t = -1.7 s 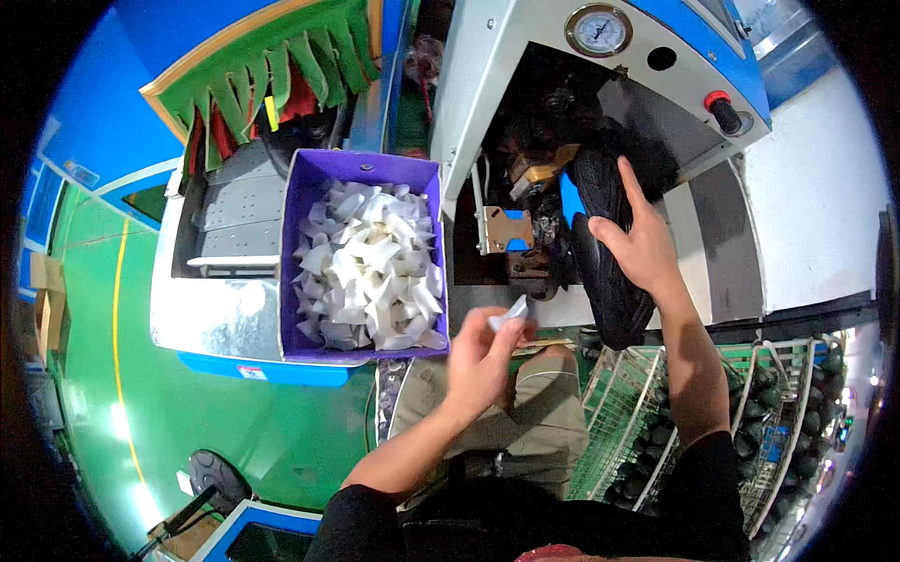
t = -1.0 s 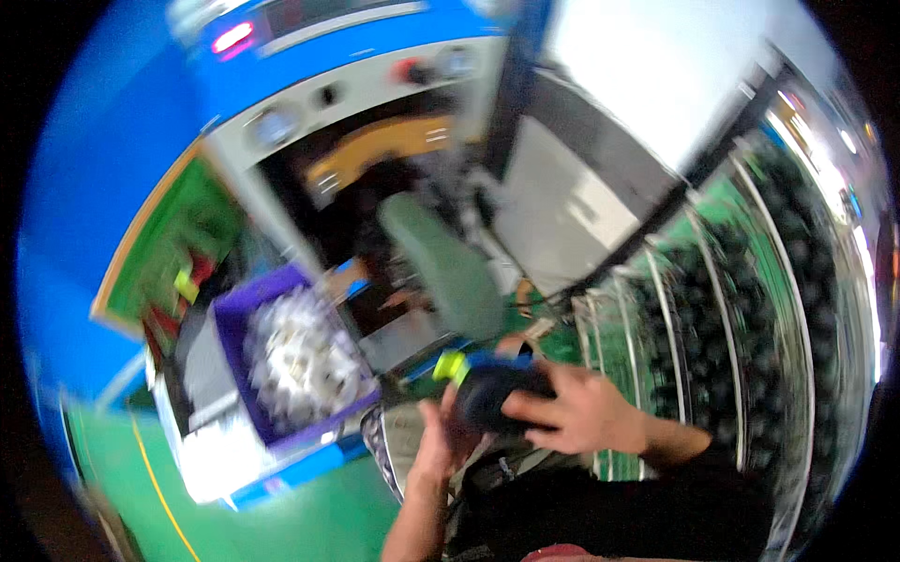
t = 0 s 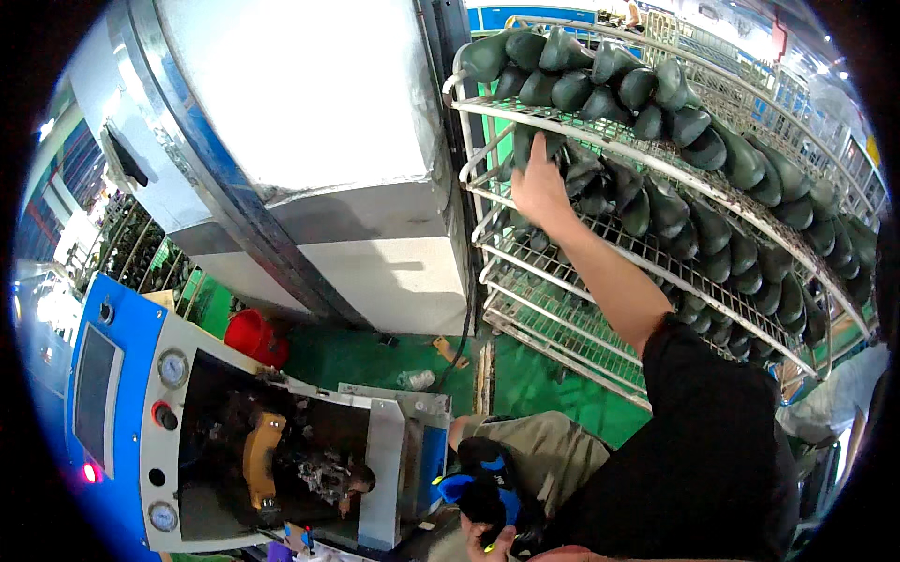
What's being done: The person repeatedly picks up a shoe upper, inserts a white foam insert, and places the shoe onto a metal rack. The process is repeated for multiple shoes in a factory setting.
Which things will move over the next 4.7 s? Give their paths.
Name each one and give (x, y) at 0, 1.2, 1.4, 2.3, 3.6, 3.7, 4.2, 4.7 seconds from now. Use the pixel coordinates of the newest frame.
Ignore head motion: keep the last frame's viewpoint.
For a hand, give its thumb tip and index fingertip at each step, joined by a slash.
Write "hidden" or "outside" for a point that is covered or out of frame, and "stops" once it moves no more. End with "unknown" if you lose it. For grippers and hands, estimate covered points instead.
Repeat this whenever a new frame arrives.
black and blue shoe: (485, 492) outside stops
black and blue shoe: outside outside outside outside (314, 469) (305, 466) (329, 473) (390, 512)
white curved insert: hidden hidden hidden hidden (416, 534) (422, 531) outside hidden
left hand: (504, 520)/(484, 511) outside outside outside (426, 542)/(415, 540) (433, 537)/(425, 537) outside (440, 534)/(417, 540)
right hand: (514, 172)/(538, 142) (384, 494)/(399, 480) (389, 492)/(403, 477) outside/(376, 558) (303, 484)/(262, 422) (291, 485)/(250, 425) (319, 485)/(272, 437) (380, 472)/(362, 481)

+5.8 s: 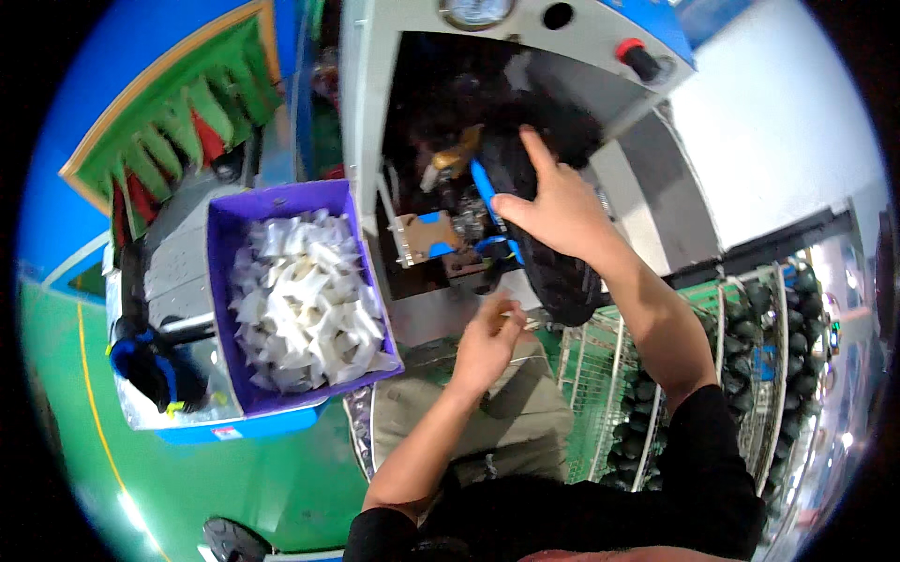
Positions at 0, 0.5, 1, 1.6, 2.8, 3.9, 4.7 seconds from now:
black and blue shoe: (152, 368) (152, 368) (152, 368) (152, 368) (152, 368) outside hidden
black and blue shoe: (534, 232) (534, 204) (536, 439) (488, 458) (93, 451) (243, 554) hidden
dark green shoe last: hidden hidden (587, 281) (649, 276) hidden hidden hidden
left hand: (519, 313)/(518, 302) (510, 379)/(504, 372) (484, 388)/(498, 384) (471, 465)/(473, 446) (123, 461)/(87, 429) outside (195, 485)/(188, 479)
right hand: (507, 205)/(536, 132) (525, 252)/(565, 173) (581, 441)/(595, 369) (641, 344)/(654, 271) (581, 379)/(580, 368) (513, 353)/(506, 334) (469, 292)/(482, 302)

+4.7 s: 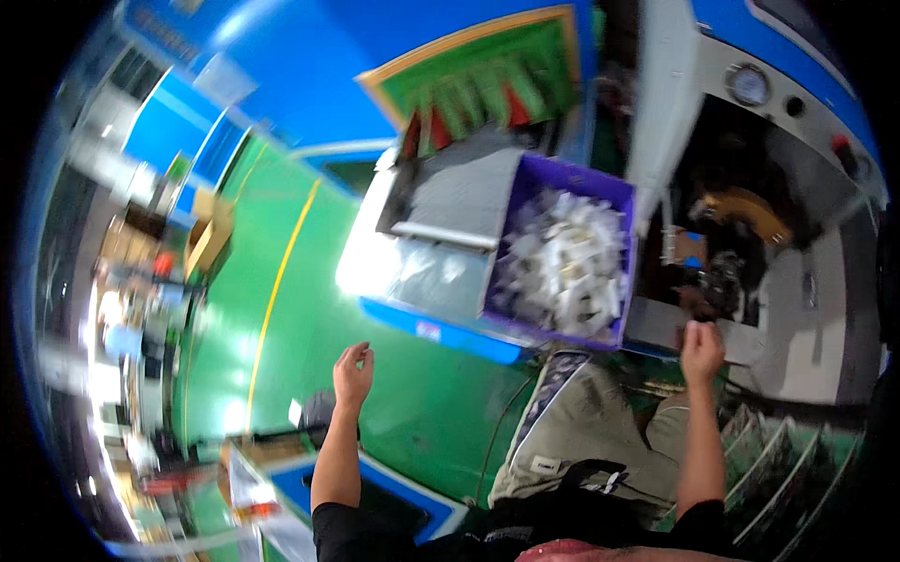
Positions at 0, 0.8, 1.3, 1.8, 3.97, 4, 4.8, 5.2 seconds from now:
black and blue shoe: hidden (517, 138) (506, 162) (475, 345) (766, 281) (763, 271) (631, 460) (637, 441)
dark green shoe last: hidden hidden (504, 156) hidden hidden hidden (744, 308) (797, 458)
left hand: (367, 354)/(365, 347) (524, 149)/(496, 125) (500, 186)/(480, 176) (470, 364)/(442, 320) (648, 403)/(645, 400) (651, 406)/(648, 403) (627, 441)/(629, 428) (610, 412)/(617, 418)
right hand: (691, 324)/(695, 339) (683, 353)/(689, 369) (679, 338)/(685, 347) (591, 423)/(636, 339) (753, 262)/(794, 212) (752, 267)/(795, 214) (734, 347)/(739, 302) (750, 508)/(789, 488)

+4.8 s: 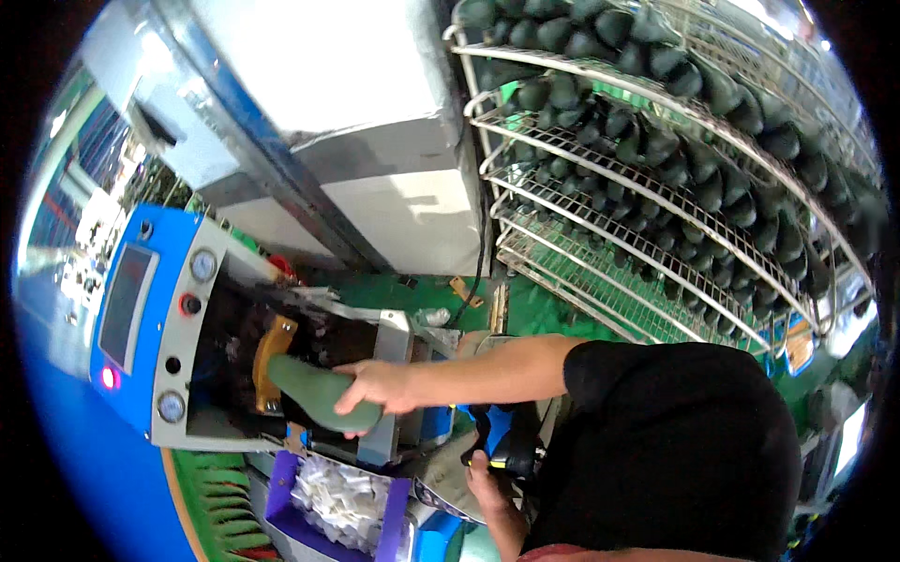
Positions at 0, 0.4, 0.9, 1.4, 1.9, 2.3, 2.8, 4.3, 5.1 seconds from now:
black and blue shoe: (506, 436) (493, 426) (511, 404) outside outside stops
black and blue shoe: hidden hidden hidden hidden hidden (274, 555) (273, 530) (534, 427) (344, 363)
dark green shoe last: (323, 393) (471, 253) (613, 85) hidden hidden hidden hidden hidden hidden
dark green shoe last: hidden hidden hidden hidden hidden hidden hidden (517, 455) (315, 383)
white curved insert: hidden hidden hidden hidden hidden hidden hidden (483, 467) (367, 422)
left hand: (480, 452)/(482, 436) (456, 468)/(475, 446) (465, 434)/(466, 421) outside outside (277, 553)/outside (277, 526)/(285, 535) (554, 488)/(551, 495) (372, 432)/(369, 415)
right hand: (345, 413)/(329, 384) (528, 302)/(508, 246) (615, 105)/(633, 91) (519, 261)/(518, 251) (381, 413)/(402, 403) (399, 412)/(382, 399) (393, 407)/(410, 402) (536, 409)/(525, 418) (321, 364)/(295, 316)

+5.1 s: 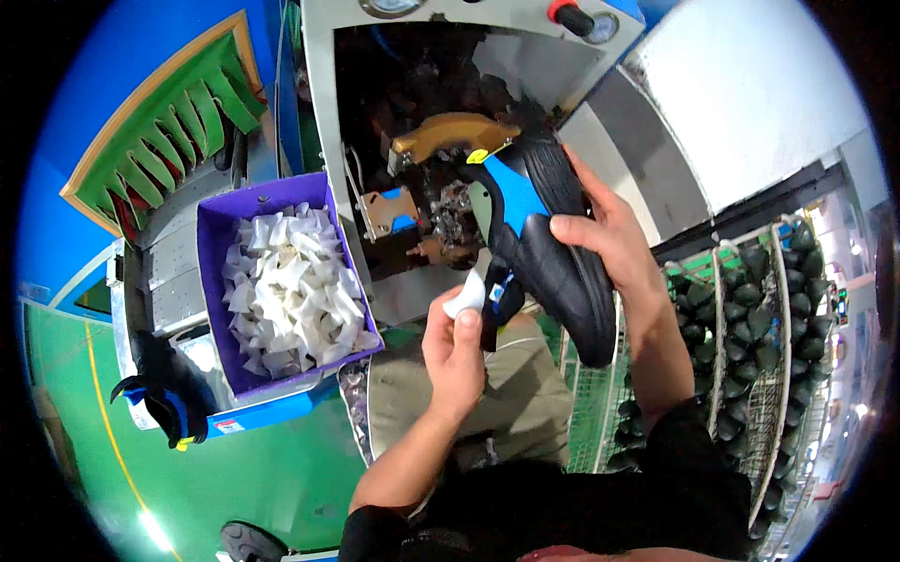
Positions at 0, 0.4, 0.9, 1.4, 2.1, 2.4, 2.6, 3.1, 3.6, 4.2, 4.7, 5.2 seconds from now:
black and blue shoe: (166, 391) (166, 391) (166, 391) (166, 391) (166, 391) (166, 391) (166, 391) (166, 391) (166, 391) outside hidden hidden
black and blue shoe: (548, 246) (505, 208) (504, 193) (549, 339) (510, 405) (529, 397) (535, 394) (171, 391) (179, 441) outside hidden hidden
dark green shoe last: (481, 208) (485, 210) (489, 213) (493, 216) (629, 287) (743, 421) (752, 404) hidden hidden hidden hidden hidden
white curved insert: (467, 296) (454, 263) hidden hidden hidden hidden hidden hidden hidden hidden hidden hidden
left hand: (468, 313)/(469, 291) (456, 273)/(461, 268) (308, 328)/(268, 313) (463, 360)/(505, 347) (474, 430)/(469, 415) (499, 451)/(484, 437) (496, 445)/(483, 431) (214, 461)/(203, 437) (212, 470)/(195, 469) outside (185, 282)/(190, 282) (205, 187)/(207, 190)
right hand: (554, 225)/(558, 155) (480, 184)/(478, 120) (487, 178)/(492, 112) (555, 399)/(557, 367) (613, 381)/(658, 319) (705, 439)/(735, 433) (745, 410)/(759, 412) (712, 383)/(724, 381) (582, 304)/(577, 292) (487, 277)/(476, 263) (465, 269)/(478, 280) (462, 280)/(477, 287)

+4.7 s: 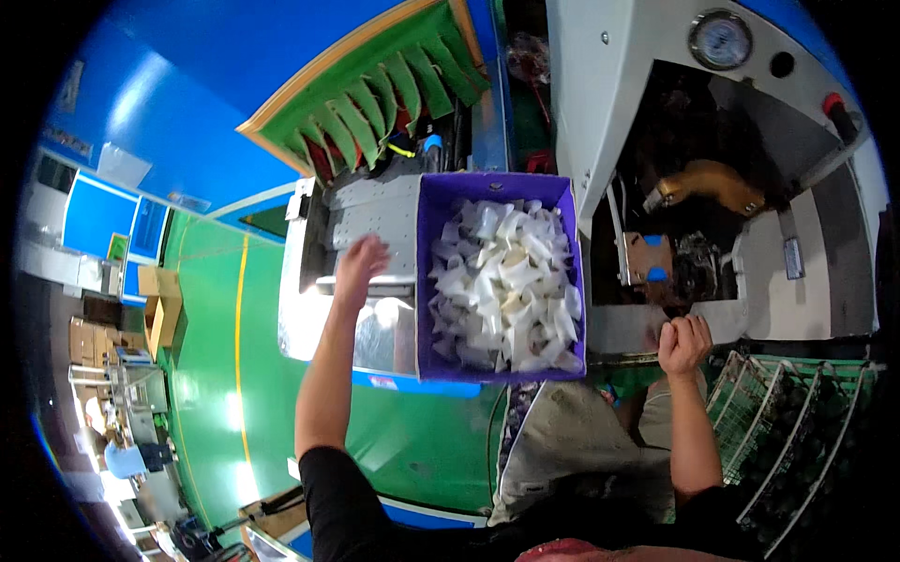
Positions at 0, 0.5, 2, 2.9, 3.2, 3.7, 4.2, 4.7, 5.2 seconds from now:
black and blue shoe: (426, 152) (429, 159) (687, 463) (733, 270) (733, 268) (712, 394) (649, 476) (652, 475) (669, 459)
dark green shoe last: hidden hidden (668, 427) hidden hidden (729, 282) (724, 319) (796, 452) hidden
left hand: (379, 242)/(383, 240) (415, 152)/(415, 154) (605, 451)/(619, 440) (683, 357)/(692, 332) (657, 385)/(660, 376) (637, 391)/(655, 375) (623, 491)/(621, 482) (608, 500)/(613, 486) (625, 478)/(623, 469)
right hand: (671, 319)/(676, 331) (665, 329)/(673, 337) (721, 443)/(691, 416) (709, 233)/(752, 164) (713, 255)/(767, 186) (683, 432)/(736, 401) (734, 329)/(718, 285) (752, 487)/(795, 435) unknown

